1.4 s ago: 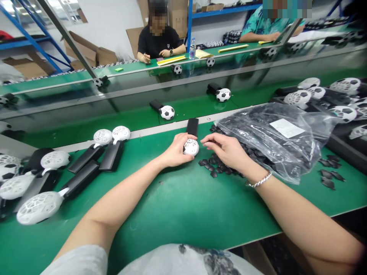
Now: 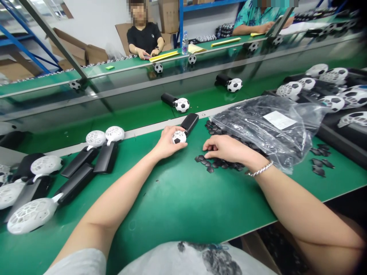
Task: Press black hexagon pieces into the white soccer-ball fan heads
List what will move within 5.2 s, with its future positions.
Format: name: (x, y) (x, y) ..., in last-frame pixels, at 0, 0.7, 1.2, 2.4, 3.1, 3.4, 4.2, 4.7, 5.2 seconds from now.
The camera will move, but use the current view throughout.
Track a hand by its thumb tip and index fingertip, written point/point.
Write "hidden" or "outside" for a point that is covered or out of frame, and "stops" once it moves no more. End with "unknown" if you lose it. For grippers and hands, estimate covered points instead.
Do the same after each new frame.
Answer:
white soccer-ball fan with black handle: (182, 134) (189, 138) (188, 141) (181, 140) (166, 108) stops
white soccer-ball fan with black handle: (111, 143) (111, 143) (111, 143) (111, 143) (111, 143) (115, 141) (186, 139) stops
black hexagon piece: hidden (202, 151) (195, 142) (185, 146) hidden hidden hidden hidden hidden
black hexagon piece: hidden hidden hidden hidden hidden hidden (200, 134) (192, 143) (191, 142)
left hand: (184, 144)/(183, 130) (186, 151)/(189, 134) (186, 153)/(191, 137) (188, 152)/(191, 138) (141, 129)/(132, 112) (122, 143)/(115, 125) (188, 147)/(188, 124) (192, 147)/(188, 127) (192, 146)/(189, 128)
right hand: (206, 154)/(206, 152) (205, 150)/(203, 151) (198, 144)/(194, 141) (187, 147)/(191, 147) unknown

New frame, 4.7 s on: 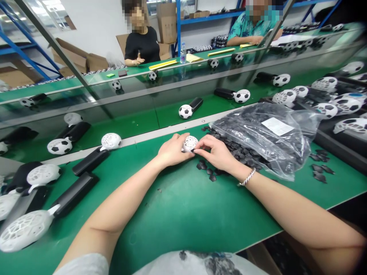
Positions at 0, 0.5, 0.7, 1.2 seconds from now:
clear plastic bag of black pieces: (268, 137) (268, 137) (275, 128) (269, 136)
black hexagon piece: (193, 150) (193, 149) (189, 145) (184, 150)
left hand: (194, 154)/(189, 134) (194, 153)/(190, 135) (188, 152)/(184, 134) (176, 148)/(191, 134)
right hand: (195, 150)/(196, 151) (199, 144)/(201, 137) (222, 131)/(226, 136) (206, 145)/(204, 148)

